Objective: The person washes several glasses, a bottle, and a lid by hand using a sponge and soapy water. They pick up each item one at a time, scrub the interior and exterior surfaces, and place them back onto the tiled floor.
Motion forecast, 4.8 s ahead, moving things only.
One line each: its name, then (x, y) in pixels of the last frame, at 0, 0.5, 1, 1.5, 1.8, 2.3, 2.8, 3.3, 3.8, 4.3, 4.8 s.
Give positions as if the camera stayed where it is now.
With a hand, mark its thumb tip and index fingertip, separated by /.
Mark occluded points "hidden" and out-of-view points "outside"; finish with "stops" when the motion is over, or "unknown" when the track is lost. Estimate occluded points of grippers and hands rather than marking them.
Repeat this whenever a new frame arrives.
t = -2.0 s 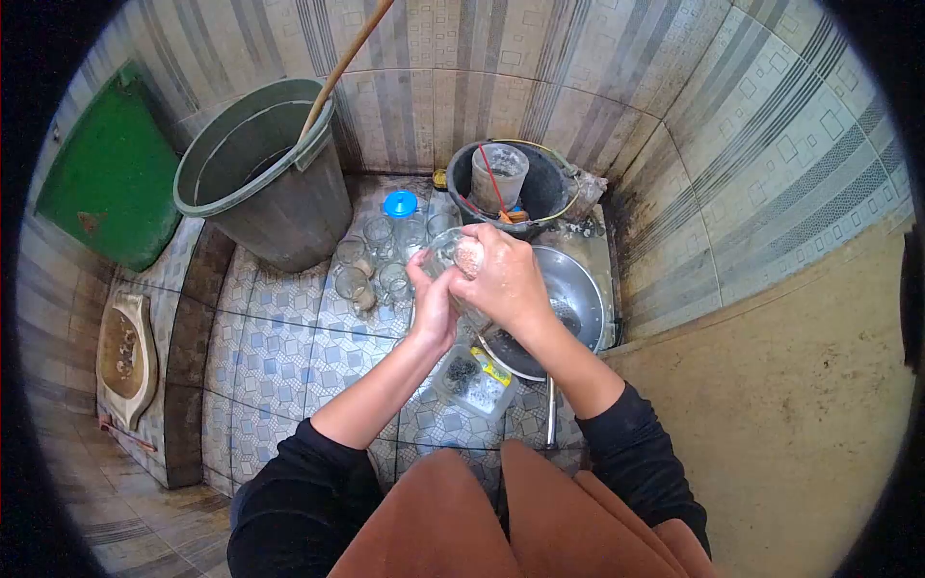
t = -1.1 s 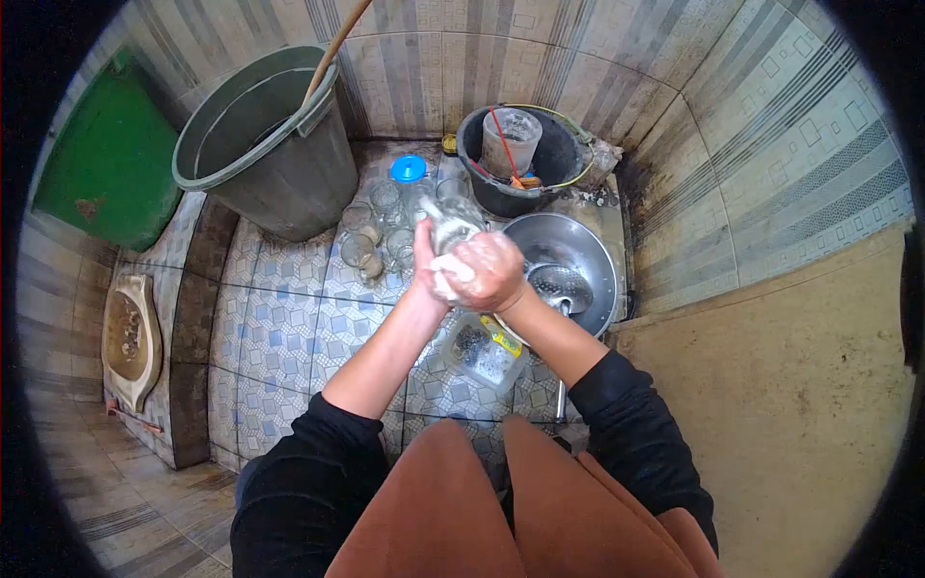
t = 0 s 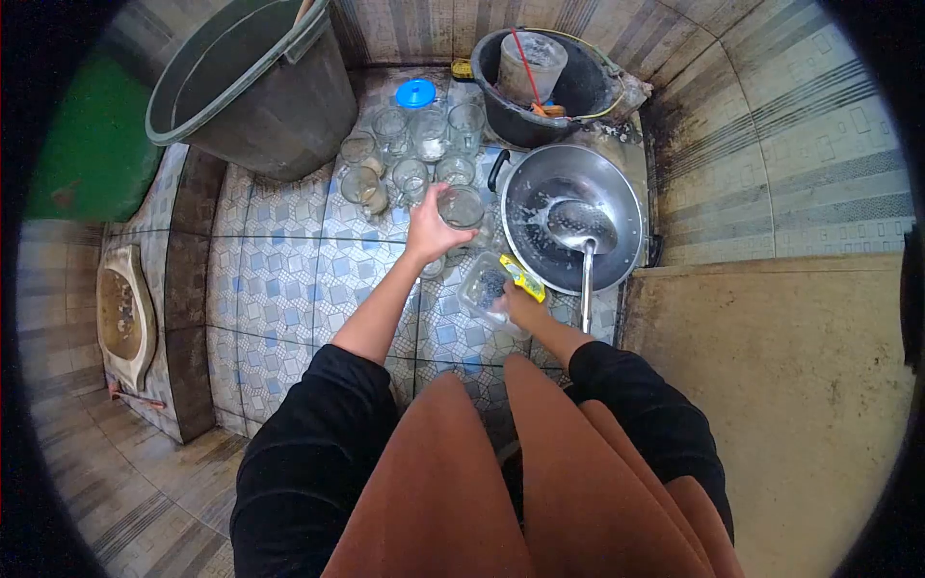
soapy sponge: (500, 305) (498, 302) (486, 259) (534, 238) (623, 136) (642, 133) (571, 174) (585, 133) (572, 120) (614, 121) (581, 129)
clear glass mug: (460, 208) (458, 223) stops
clear glass mug: (410, 179) (410, 179) (410, 179) (414, 182) (474, 157) (717, 154) (664, 203) (610, 174) (644, 211) (594, 197) (569, 181)
left hand: (474, 229)/(445, 186) (468, 238)/(443, 200) (434, 195)/(405, 186) (402, 189)/(409, 201) (438, 169)/(426, 180) (646, 150)/(625, 146) (545, 205)/(551, 204) (536, 161)/(502, 168) (519, 133)/(524, 170) (526, 156)/(551, 161) (546, 160)/(528, 143)
right hand: (497, 293)/(498, 290) (491, 297)/(498, 298) (503, 264)/(503, 253) (554, 245)/(552, 228) (634, 161)/(644, 136) (656, 137)/(655, 135) (570, 174)/(551, 164) (588, 142)/(598, 135) (554, 121)/(561, 117) (581, 113)/(568, 114) (564, 130)/(555, 107)

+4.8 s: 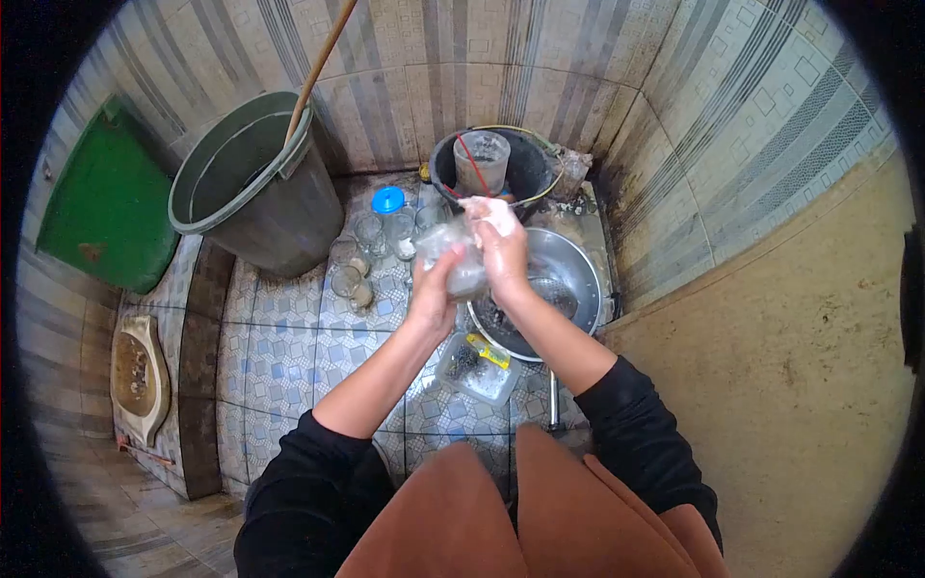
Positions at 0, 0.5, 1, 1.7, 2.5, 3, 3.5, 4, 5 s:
soapy sponge: (493, 215) (440, 306) (437, 326) (450, 307) (542, 195) (491, 250) (474, 255) (471, 230) (512, 201)
clear glass mug: (452, 257) (372, 275) (386, 305) stops
clear glass mug: (425, 269) (425, 269) (425, 269) (425, 269) (496, 217) (490, 253) (463, 258) (470, 269) (467, 257)
left hand: (462, 246)/(455, 234) (395, 276)/(356, 265) (400, 318)/(374, 294) (408, 285)/(403, 273) (497, 229)/(484, 224) (496, 256)/(472, 262) (452, 228)/(432, 251) (429, 225)/(445, 243) (471, 240)/(460, 219)
right hand: (478, 220)/(472, 203) (442, 276)/(432, 283) (432, 298)/(425, 306) (450, 280)/(441, 284) (535, 202)/(552, 192) (472, 247)/(465, 252) (473, 239)/(464, 242) (473, 217)/(468, 220) (487, 202)/(480, 198)

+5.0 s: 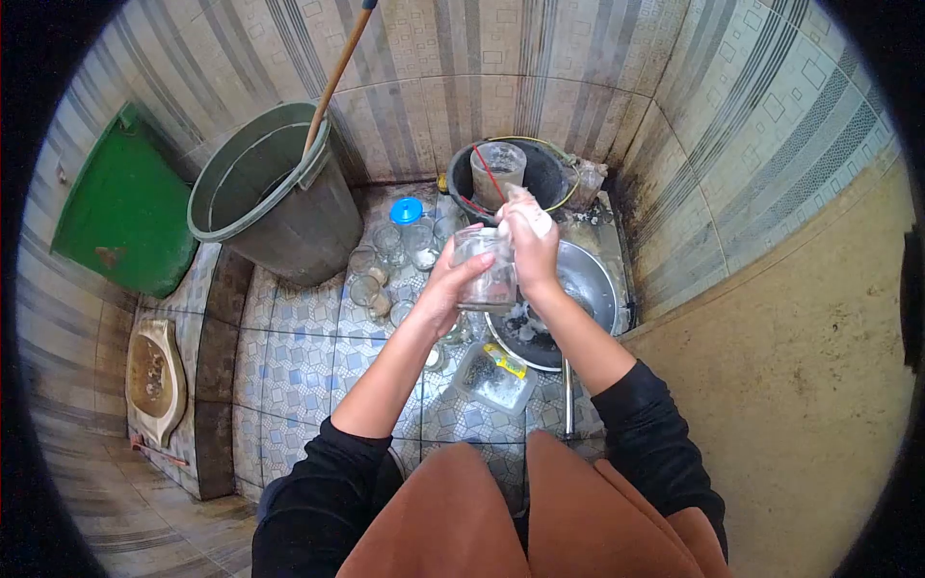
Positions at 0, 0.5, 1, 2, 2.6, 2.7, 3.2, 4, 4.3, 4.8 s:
soapy sponge: (528, 214) (494, 263) (481, 392) (499, 386) (481, 394) (470, 398) (459, 337) (528, 275) (577, 228) (473, 250)
clear glass mug: (484, 269) (437, 255) (420, 263) (439, 286) (437, 287) (437, 287) (437, 287) (437, 287) (437, 287) hidden
tall glass mug: (369, 293) (369, 293) (369, 293) (369, 293) (368, 293) (369, 294) (427, 263) (574, 185) (507, 245) (476, 255)
left hand: (487, 253)/(477, 231) (464, 257)/(419, 254) (436, 270)/(406, 251) (442, 300)/(434, 271) (368, 298)/(373, 313) (364, 296)/(375, 314) (430, 241)/(403, 264) (580, 202)/(580, 197) (478, 268)/(449, 243) (466, 293)/(469, 295)
right hand: (503, 214)/(496, 210) (494, 247)/(485, 238) (479, 400)/(487, 391) (492, 392)/(498, 385) (482, 401)/(482, 394) (475, 404)/(472, 399) (479, 356)/(468, 352) (511, 326)/(514, 307) (587, 235)/(590, 224) (454, 264)/(444, 245)

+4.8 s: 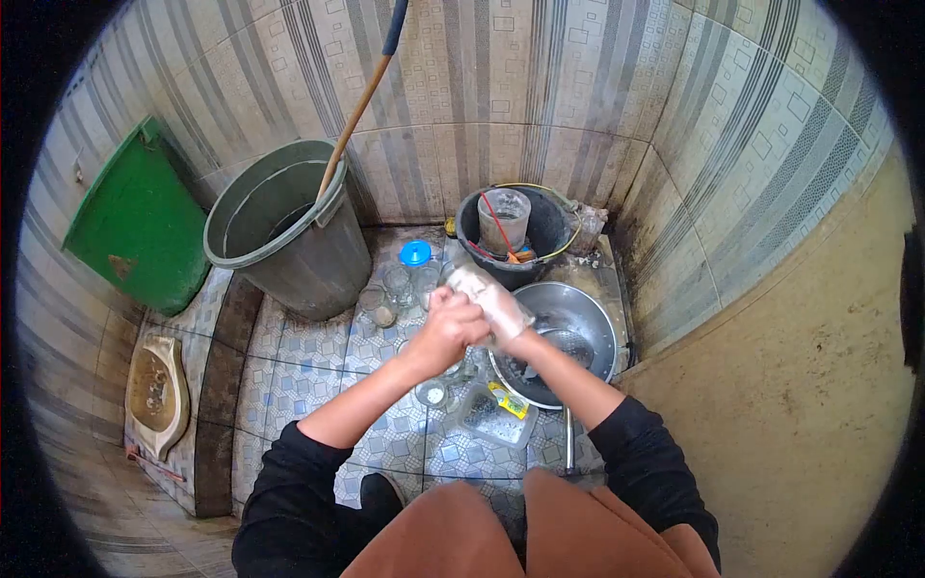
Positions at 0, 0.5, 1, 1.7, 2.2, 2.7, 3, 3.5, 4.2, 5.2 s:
soapy sponge: (481, 293) (476, 283) (498, 395) (499, 426) (497, 388) (471, 321) (474, 307) (476, 303) (508, 313) (505, 302)
tall glass mug: (486, 298) (484, 296) (450, 314) (471, 349) (464, 333) (476, 332) (485, 323) (487, 321) (495, 323) (497, 299)
left hand: (475, 333)/(477, 335) (469, 336)/(472, 337) (425, 332)/(407, 315) (439, 361)/(423, 335) (435, 347)/(415, 322) (468, 356)/(467, 352) (478, 359)/(479, 361) (484, 363)/(482, 365) (489, 348)/(455, 331) (456, 266)/(481, 277)
right hand: (463, 306)/(455, 288) (470, 287)/(461, 270) (503, 393)/(509, 388) (498, 423)/(501, 419) (514, 385)/(519, 384) (462, 348)/(454, 323) (467, 324)/(455, 311) (470, 333)/(457, 313) (510, 309)/(510, 307) (514, 285)/(495, 275)

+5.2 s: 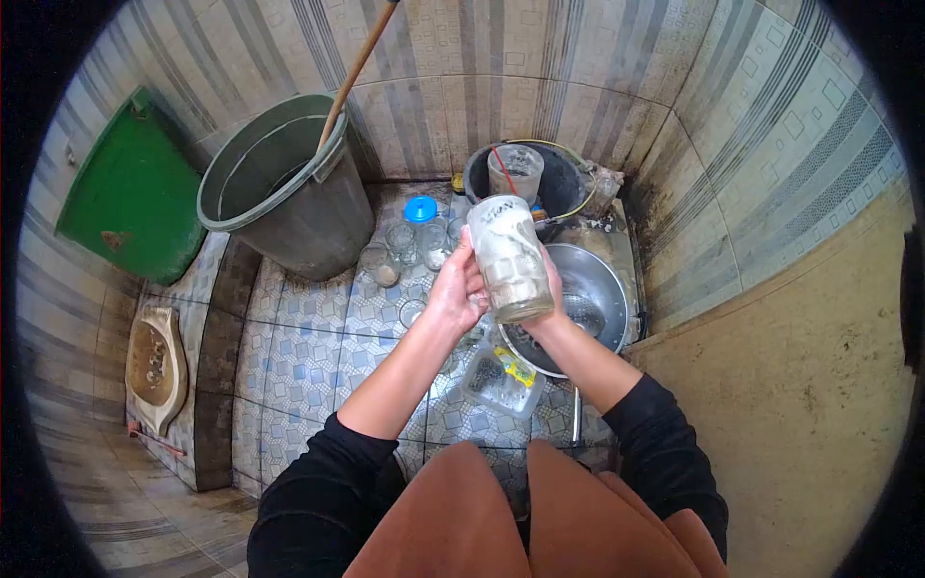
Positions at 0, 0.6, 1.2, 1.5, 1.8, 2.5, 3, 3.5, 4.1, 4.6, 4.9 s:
soapy sponge: (517, 263) (540, 227) (532, 228) (495, 302) (468, 336) (502, 383) (507, 383) (499, 372) (485, 351) (527, 294) (579, 292)
tall glass mug: (510, 260) (496, 266) (500, 286) (455, 263) (410, 249) (355, 308) (382, 322) (387, 330) stops
tall glass mug: (380, 266) (380, 266) (380, 266) (380, 266) (380, 266) (380, 266) (380, 266) (380, 266) (376, 268) (506, 230) (574, 196)
left hand: (466, 222)/(493, 234) (458, 243)/(470, 251) (498, 256)/(513, 266) (471, 258)/(447, 242) (435, 251)/(393, 244) (371, 304)/(337, 302) (398, 321)/(364, 314) (378, 319)/(359, 317) (369, 277)/(365, 283) (498, 225)/(488, 214) (610, 209)/(610, 199)
right hand: (528, 245)/(507, 234) (510, 220)/(519, 214) (506, 220)/(508, 215) (489, 259)/(471, 258) (470, 303)/(457, 317) (498, 387)/(504, 374) (501, 382)/(507, 374) (500, 394)/(506, 386) (502, 367)/(494, 361) (552, 314)/(547, 311) (595, 306)/(597, 306)

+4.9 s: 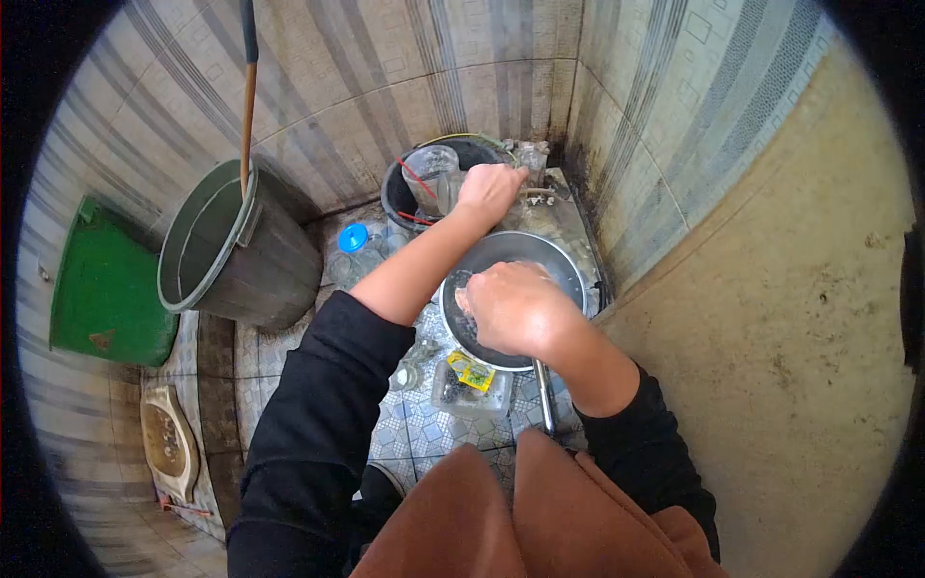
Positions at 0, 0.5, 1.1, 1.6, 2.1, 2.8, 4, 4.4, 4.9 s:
soapy sponge: (464, 299) (472, 220) (357, 280) (362, 284) (384, 298) (368, 253) (374, 247) (395, 236) hidden
tall glass mug: (460, 192) (429, 250) (352, 297) (358, 305) (372, 316) (338, 293) (369, 316) (369, 314) (347, 311)
left hand: (513, 190)/(511, 179) (423, 273)/(399, 256) (366, 334)/(360, 337) (367, 345)/(360, 347) (376, 351)/(368, 353) (347, 301)/(312, 305) (361, 287)/(378, 289) (363, 292)/(381, 287) (378, 332)/(320, 287)
right hand: (484, 310)/(491, 308) (464, 218)/(489, 199) (354, 298)/(344, 283) (354, 311)/(337, 289) (371, 305)/(361, 300) (357, 266)/(381, 247) (349, 239)/(351, 249) (371, 237)/(372, 238) (384, 300)/(372, 310)

